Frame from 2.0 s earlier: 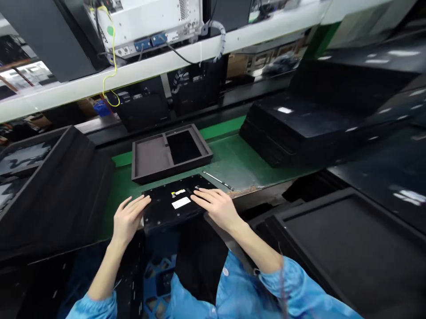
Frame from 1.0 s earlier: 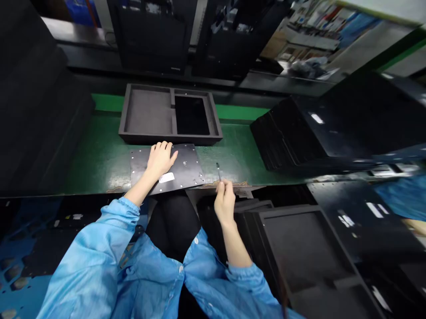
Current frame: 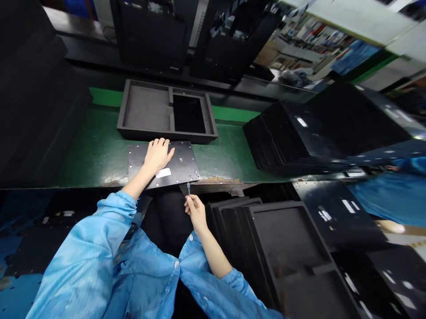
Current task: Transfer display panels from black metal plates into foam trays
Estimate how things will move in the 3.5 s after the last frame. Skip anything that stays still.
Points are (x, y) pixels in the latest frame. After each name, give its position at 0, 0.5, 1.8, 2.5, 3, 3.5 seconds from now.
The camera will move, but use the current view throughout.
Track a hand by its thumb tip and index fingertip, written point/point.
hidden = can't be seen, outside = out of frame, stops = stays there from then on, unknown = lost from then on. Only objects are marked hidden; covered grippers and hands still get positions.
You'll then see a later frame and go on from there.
black metal plate case with white label: (164, 164) (164, 164) (155, 160) (164, 160) (164, 165) (164, 165)
display panel with flex cable: hidden hidden (156, 177) (214, 211) (202, 154) (180, 104)
thin metal pry tool: (189, 192) (191, 192) hidden (256, 251) (237, 138) (202, 83)
left hand: (173, 149)/(169, 143) (174, 149)/(169, 142) (167, 159)/(171, 159) (160, 174)/(174, 172) (137, 184)/(138, 171) (131, 186)/(133, 172)
right hand: (189, 198)/(185, 199) (193, 196)/(187, 192) (168, 180)/(164, 172) (258, 213)/(240, 208) (212, 148)/(211, 151) (188, 94)/(191, 95)

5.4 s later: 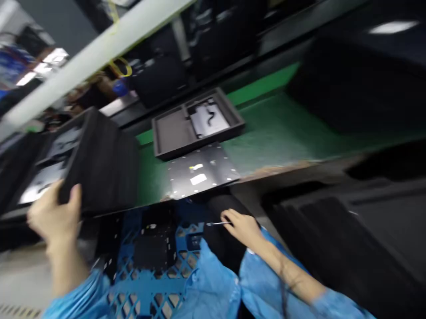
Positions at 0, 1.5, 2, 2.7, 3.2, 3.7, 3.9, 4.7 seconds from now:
black metal plate case with yellow sticker: hidden (152, 226) (152, 226) (155, 224) (160, 243) (170, 260) (196, 180) (199, 172)
thin metal pry tool: (218, 223) (216, 227) (215, 226) (217, 227) (207, 236) (234, 244) (237, 207) (227, 193)
left hand: (90, 185)/(77, 173) (172, 226)/(160, 222) unknown
right hand: (224, 219)/(222, 220) (215, 217)/(217, 215) (214, 216)/(216, 215) (218, 219)/(219, 218) (210, 229)/(206, 225) (220, 226)/(210, 217) (238, 184)/(228, 178) (233, 199)/(229, 197)

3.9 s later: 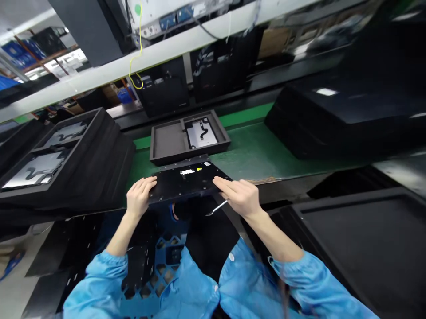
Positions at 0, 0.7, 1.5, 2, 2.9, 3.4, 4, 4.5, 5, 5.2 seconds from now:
black metal plate case with yellow sticker: (186, 181) (189, 177) (189, 177) (189, 177) (183, 168) (183, 168) (188, 178) stops
display panel with flex cable: hidden hidden hidden hidden (188, 192) (186, 188) (259, 230) (215, 141) (190, 130) (183, 130)
thin metal pry tool: (218, 207) (212, 197) (214, 204) (217, 200) (196, 199) (186, 198) (296, 242) (238, 128) (198, 112) (186, 104)
left hand: (149, 189)/(159, 183) (182, 167)/(179, 161) (193, 163)/(187, 162) (198, 170)/(190, 160) (189, 169)/(189, 169) (185, 168)/(188, 165) (191, 195)/(201, 187) (160, 189)/(172, 197) (152, 194)/(153, 189) (154, 193)/(153, 189)
right hand: (221, 188)/(213, 183) (216, 201)/(213, 201) (215, 209)/(211, 210) (222, 204)/(219, 203) (189, 195)/(185, 177) (188, 185)/(181, 183) (253, 207)/(251, 206) (217, 137)/(219, 140) (190, 120)/(191, 121) (179, 113)/(181, 114)

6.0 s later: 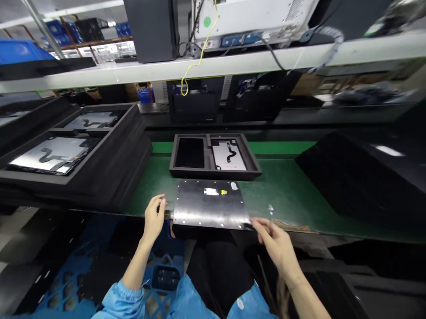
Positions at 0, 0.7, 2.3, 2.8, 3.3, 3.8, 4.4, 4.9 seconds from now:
plain black metal plate case: hidden (148, 232) (154, 232) (165, 235) (194, 241) (208, 198) stops
thin metal pry tool: (272, 219) (217, 247) (213, 245) (210, 268) (295, 286) (249, 233) (235, 241) (240, 240)
left hand: (163, 202)/(166, 203) (107, 208)/(107, 209) (158, 236)/(156, 242) unknown
right hand: (252, 221)/(250, 222) (221, 253)/(217, 247) (220, 250)/(218, 246) (213, 269)/(210, 261) (284, 252)/(284, 237) (250, 220)/(248, 211) (240, 250)/(231, 252) (241, 247)/(234, 241)

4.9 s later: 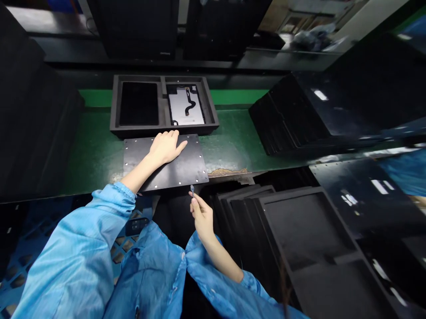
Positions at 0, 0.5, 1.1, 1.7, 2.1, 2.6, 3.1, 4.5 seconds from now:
plain black metal plate case: (165, 163) (165, 163) (165, 158) (162, 155) (166, 163) (166, 167) stops
display panel with flex cable: hidden hidden (167, 179) (160, 178) (234, 215) (236, 120) (169, 106) (138, 102)
thin metal pry tool: (193, 193) (197, 189) (171, 179) (174, 190) (343, 273) (304, 120) (192, 88) (176, 219)
left hand: (186, 142)/(177, 139) (187, 151)/(182, 137) (167, 169)/(169, 161) (167, 163)/(166, 158) (169, 184)/(178, 174) (171, 192)/(172, 180) (119, 174)/(120, 162) outside
right hand: (193, 200)/(189, 194) (204, 194)/(199, 193) (177, 186)/(177, 173) (180, 172)/(171, 170) (285, 209)/(277, 204) (251, 122)/(256, 128) (175, 95)/(184, 103) (167, 221)/(163, 219)

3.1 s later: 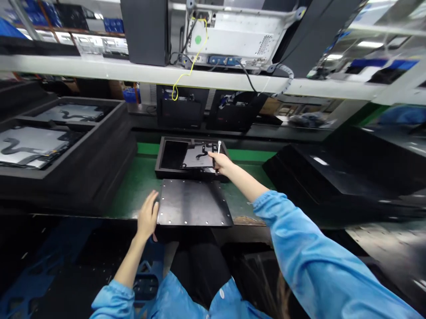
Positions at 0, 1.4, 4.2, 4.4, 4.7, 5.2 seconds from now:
plain black metal plate case: hidden hidden (185, 264) (211, 218) (194, 200) (194, 202)
display panel with flex cable: (200, 157) (178, 152) stops
thin metal pry tool: (219, 148) (203, 259) (290, 262) (298, 260) (238, 235) (237, 243)
left hand: (156, 202)/(157, 193) (91, 184)/(86, 168) unknown
right hand: (207, 151)/(212, 156) (194, 258)/(190, 257) (268, 245)/(264, 230) (276, 228)/(275, 217) (242, 216)/(233, 209) (231, 242)/(224, 239)

